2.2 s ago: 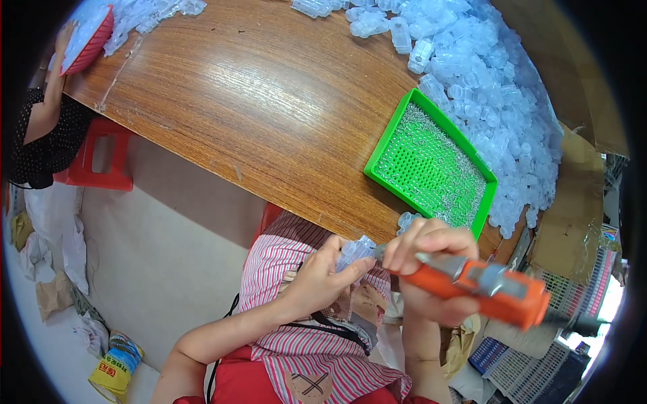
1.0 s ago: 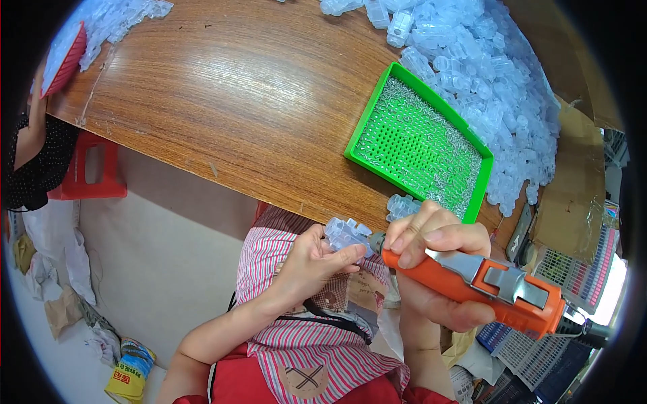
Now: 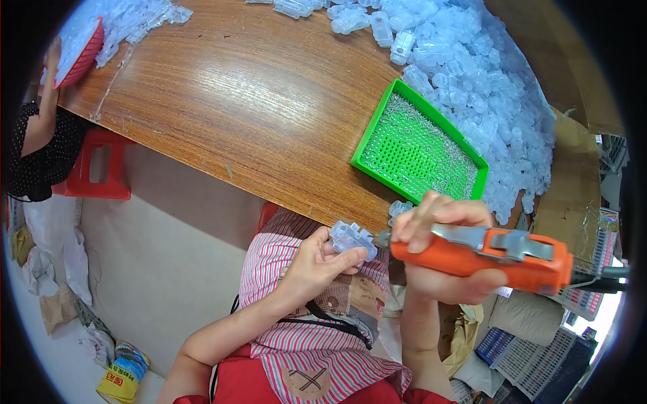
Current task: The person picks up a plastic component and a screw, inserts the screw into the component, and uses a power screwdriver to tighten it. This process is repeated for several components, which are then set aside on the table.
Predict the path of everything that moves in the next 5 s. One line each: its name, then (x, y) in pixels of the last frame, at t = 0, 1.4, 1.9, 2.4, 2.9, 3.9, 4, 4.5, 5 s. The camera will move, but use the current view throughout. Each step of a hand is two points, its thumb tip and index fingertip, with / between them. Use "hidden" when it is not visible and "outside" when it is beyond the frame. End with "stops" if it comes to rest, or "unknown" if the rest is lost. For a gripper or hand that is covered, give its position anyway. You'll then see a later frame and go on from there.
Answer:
orange power screwdriver: (483, 257) (451, 282) (448, 274) (446, 256) (531, 138) (590, 122) stops
translucent blue plastic component: (352, 240) (353, 245) (355, 246) (353, 245) (390, 241) (446, 211) (449, 213) (451, 221) (439, 224)
left hand: (360, 251)/(351, 240) (359, 250)/(362, 246) (361, 253)/(364, 250) (358, 250)/(358, 249) (385, 265)/(397, 224) (433, 232)/(451, 196) (442, 218)/(440, 179) (441, 231)/(451, 190) (432, 226)/(434, 177)
right hand: (503, 314)/(441, 211) (431, 336)/(395, 238) (427, 324)/(391, 232) (420, 284)/(383, 203) (497, 142)/(496, 120) (462, 258)/(476, 216) (444, 255)/(470, 211) (453, 248)/(463, 214) (451, 245)/(449, 216)

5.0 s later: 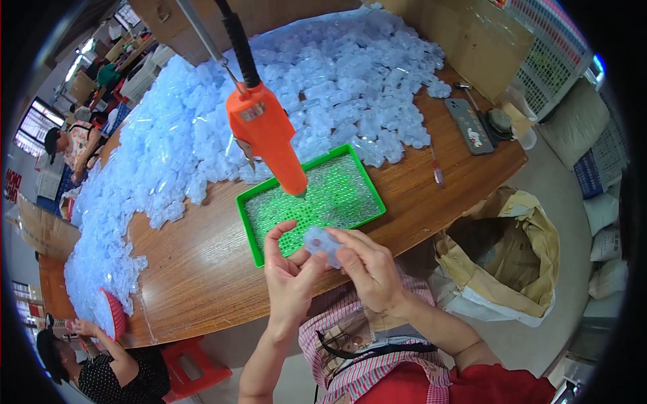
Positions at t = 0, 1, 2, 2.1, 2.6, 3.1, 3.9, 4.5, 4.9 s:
orange power screwdriver: (268, 136) (268, 136) (324, 108) (314, 106) (305, 234) (291, 281) (292, 271) (277, 285) (281, 290)
translucent blue plastic component: (329, 252) (329, 252) (315, 311) (321, 317) (327, 305) (332, 300) (333, 295) (329, 294) (327, 292)
left hand: (320, 253)/(291, 224) (297, 271)/(295, 261) (305, 308)/(310, 299) (311, 314)/(318, 304) (313, 307)/(326, 301) (317, 303)/(325, 298) (321, 302)/(323, 297) (318, 305)/(323, 292) (320, 301)/(320, 298)
right hand: (339, 251)/(330, 229) (342, 276)/(351, 245) (314, 124)/(307, 99) (298, 131)/(288, 120) (264, 279)/(260, 246) (266, 306)/(262, 277) (275, 295)/(255, 252) (285, 298)/(259, 266) (272, 305)/(259, 278)

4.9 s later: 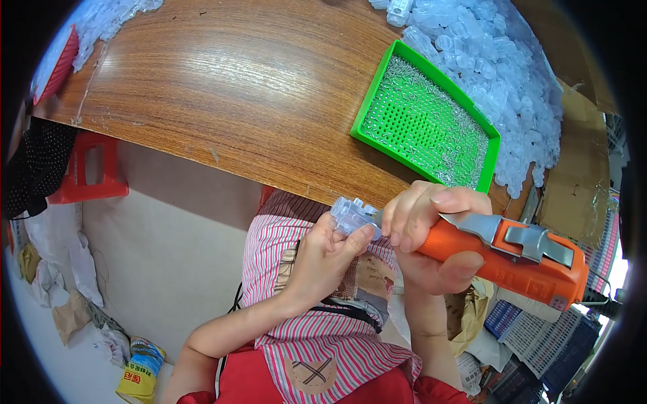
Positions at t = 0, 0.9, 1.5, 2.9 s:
orange power screwdriver: (490, 252) (472, 267) (505, 254) (542, 137)
translucent blue plastic component: (355, 218) (353, 214) (363, 225) (386, 221)
left hand: (368, 232)/(360, 225) (363, 230)/(347, 215) (363, 234)/(359, 219) (385, 247)/(389, 209)
right hand: (488, 271)/(437, 188) (439, 286)/(411, 215) (506, 282)/(462, 187) (541, 139)/(526, 100)

